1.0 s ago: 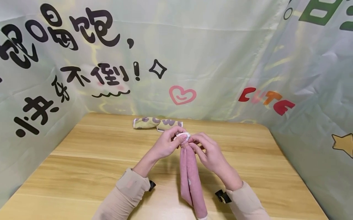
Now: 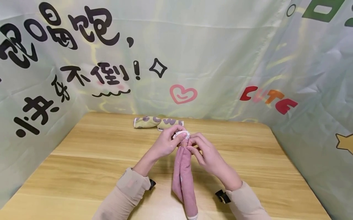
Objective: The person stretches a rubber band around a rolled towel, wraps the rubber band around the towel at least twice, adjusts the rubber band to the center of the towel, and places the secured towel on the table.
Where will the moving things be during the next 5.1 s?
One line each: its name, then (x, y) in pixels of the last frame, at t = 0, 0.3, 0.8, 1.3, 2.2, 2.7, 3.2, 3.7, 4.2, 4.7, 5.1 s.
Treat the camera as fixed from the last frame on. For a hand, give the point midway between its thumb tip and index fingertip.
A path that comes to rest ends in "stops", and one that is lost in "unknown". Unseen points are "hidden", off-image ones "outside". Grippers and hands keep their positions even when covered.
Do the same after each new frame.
rolled pink floral towel: (185, 175) (187, 172) (192, 169) (193, 170) (192, 174) (191, 176) (190, 176) (193, 172) stops

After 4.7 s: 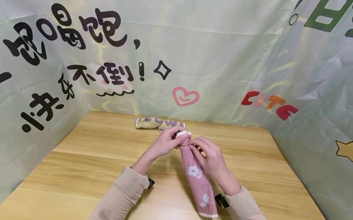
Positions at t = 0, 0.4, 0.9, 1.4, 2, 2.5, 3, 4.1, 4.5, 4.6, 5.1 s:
rolled pink floral towel: (195, 173) (196, 172) (198, 178) (198, 178) (198, 172) (195, 172) (195, 172) (190, 167) (192, 167) (192, 167) (193, 170)
right hand: (192, 146) (193, 144) (195, 151) (195, 153) (191, 149) (191, 147) (192, 146) (187, 152) (189, 147) stops

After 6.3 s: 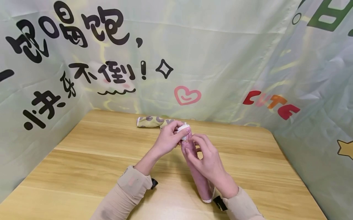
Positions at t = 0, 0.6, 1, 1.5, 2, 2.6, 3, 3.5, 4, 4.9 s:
rolled pink floral towel: (193, 165) (195, 169) (195, 166) (196, 163) (194, 167) (196, 170) (196, 173) (194, 173) (192, 170) (195, 168)
thin rubber band: (186, 141) (189, 147) (188, 142) (190, 139) (189, 141) (191, 143) (192, 145) (193, 149) (189, 146) (189, 146)
left hand: (191, 130) (193, 133) (191, 130) (192, 128) (191, 133) (194, 137) (196, 139) (195, 139) (192, 134) (190, 136)
right hand: (191, 145) (194, 151) (191, 146) (196, 144) (196, 142) (197, 144) (199, 146) (200, 154) (191, 155) (193, 148)

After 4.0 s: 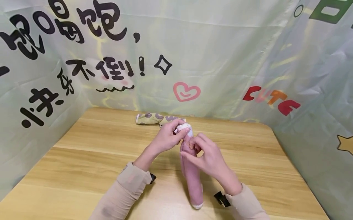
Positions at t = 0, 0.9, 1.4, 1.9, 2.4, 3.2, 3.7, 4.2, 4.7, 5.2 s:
rolled pink floral towel: (191, 167) (194, 165) (194, 162) (195, 166) (197, 169) (192, 159) (193, 168) (189, 161) (189, 158) (193, 163)
thin rubber band: (189, 143) (188, 143) (187, 139) (188, 143) (190, 145) (188, 141) (187, 145) (183, 139) (183, 138) (187, 145)
left hand: (191, 131) (189, 133) (187, 131) (190, 132) (192, 135) (187, 125) (192, 129) (184, 127) (186, 126) (191, 130)
right hand: (190, 152) (193, 145) (191, 142) (193, 144) (198, 153) (190, 149) (190, 152) (187, 145) (186, 145) (191, 147)

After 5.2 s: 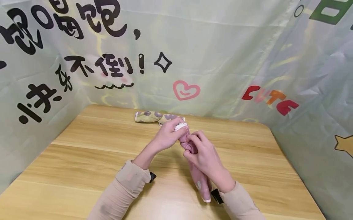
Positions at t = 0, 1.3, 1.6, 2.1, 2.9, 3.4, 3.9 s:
rolled pink floral towel: (192, 162) (192, 165) (190, 162) (188, 157) (187, 158) (187, 154) (190, 153)

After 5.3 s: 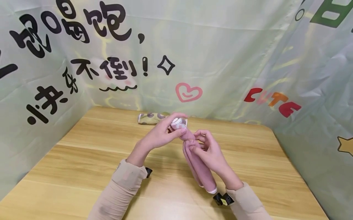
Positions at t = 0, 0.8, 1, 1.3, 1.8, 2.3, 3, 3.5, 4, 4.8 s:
rolled pink floral towel: (193, 155) (191, 147) (192, 147) (193, 148) (190, 147) (187, 145) (189, 153) (187, 153) (187, 153) (184, 156)
thin rubber band: (190, 141) (188, 137) (188, 139) (190, 142) (189, 143) (186, 142) (187, 143) (183, 141) (184, 141) (184, 149)
left hand: (189, 125) (187, 122) (189, 123) (192, 125) (187, 121) (184, 117) (185, 123) (181, 122) (183, 118) (185, 121)
right hand: (195, 142) (192, 141) (194, 141) (195, 144) (195, 147) (192, 142) (192, 140) (189, 143) (190, 142) (191, 153)

